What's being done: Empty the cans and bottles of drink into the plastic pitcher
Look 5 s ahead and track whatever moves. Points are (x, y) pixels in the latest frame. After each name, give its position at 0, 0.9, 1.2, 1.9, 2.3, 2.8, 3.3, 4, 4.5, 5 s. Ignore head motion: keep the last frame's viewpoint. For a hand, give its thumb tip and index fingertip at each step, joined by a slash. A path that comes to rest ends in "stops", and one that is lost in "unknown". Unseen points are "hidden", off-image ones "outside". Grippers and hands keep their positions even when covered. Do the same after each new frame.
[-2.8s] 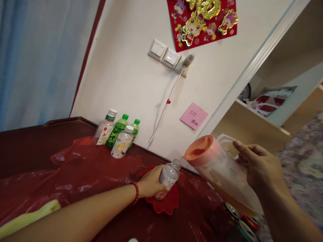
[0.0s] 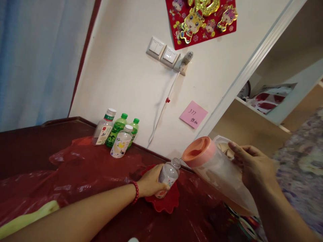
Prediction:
clear plastic pitcher with orange lid: (219, 173) (205, 192) (204, 193) (212, 200) (230, 194) stops
clear bottle with white and red label: (168, 177) (168, 176) (168, 174) (169, 174) (170, 174) (170, 174) (169, 175) (178, 174) (183, 178) (182, 178)
white bottle cap: (133, 240) (133, 240) (133, 240) (133, 240) (133, 240) (133, 240) (136, 233) (210, 178) (203, 180) (201, 182)
left hand: (168, 189)/(169, 170) (169, 183)/(170, 166) (171, 182)/(171, 165) (173, 181)/(171, 164) (173, 181)/(171, 164) (173, 184)/(172, 166) (173, 183)/(171, 165) (181, 184)/(181, 163) (183, 189)/(187, 168) (178, 186)/(185, 168)
right hand: (230, 142)/(236, 152) (236, 186)/(231, 195) (237, 190)/(228, 196) (250, 203)/(232, 193) (271, 206)/(261, 195) (148, 230)/(153, 211) outside/(135, 227) (213, 185)/(211, 169) (203, 187)/(203, 168) (196, 184)/(204, 184)

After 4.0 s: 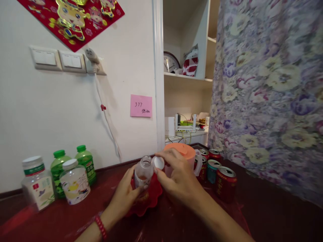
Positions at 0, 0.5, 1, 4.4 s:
clear bottle with white and red label: (143, 175) (146, 176) (147, 176) (173, 148)
white bottle cap: (158, 163) (157, 167) (158, 169) (168, 141)
left hand: (148, 182)/(144, 163) (150, 186)/(147, 164) (147, 186)/(146, 165) (173, 153)/(171, 148)
right hand: (160, 168)/(153, 155) (157, 174)/(150, 158) (153, 175)/(158, 170) unknown

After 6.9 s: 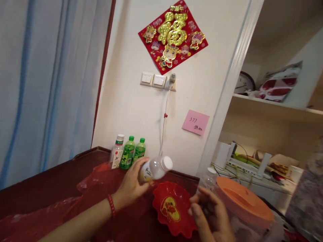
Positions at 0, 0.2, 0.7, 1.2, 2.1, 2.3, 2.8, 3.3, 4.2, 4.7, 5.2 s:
clear plastic pitcher with orange lid: (241, 212) (241, 212) (241, 212) (241, 212) (241, 212) (241, 212) (241, 212) (241, 212) (238, 219) (229, 215) hidden
clear bottle with white and yellow label: (152, 170) (164, 190) (166, 197) (166, 197) (164, 193) (165, 195) (161, 183) (160, 179) (175, 188) (173, 189) (174, 193)
white bottle cap: (167, 163) (186, 196) (191, 202) (189, 201) (186, 199) (188, 202) (184, 207) hidden hidden hidden hidden
left hand: (149, 179)/(148, 160) (151, 196)/(161, 176) (155, 202)/(166, 183) (159, 206)/(166, 184) (153, 200)/(164, 180) (154, 202)/(165, 182) (157, 196)/(158, 173) (163, 186)/(159, 170) (176, 200)/(172, 181) (173, 203)/(171, 183) (175, 208)/(173, 186)

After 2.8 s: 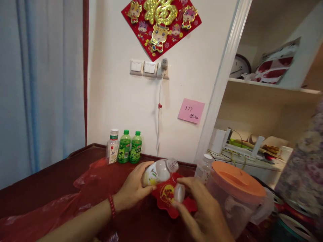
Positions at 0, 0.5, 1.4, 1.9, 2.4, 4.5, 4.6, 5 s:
clear plastic pitcher with orange lid: (233, 198) (233, 198) (230, 199) (224, 196) hidden hidden hidden (218, 169)
clear bottle with white and yellow label: (157, 173) (156, 169) (172, 177) (170, 178) (172, 181) stops
left hand: (154, 185)/(154, 164) (160, 176)/(155, 161) (173, 188)/(170, 171) (171, 190)/(168, 172) (173, 195)/(170, 175) (175, 200)/(171, 181) stops

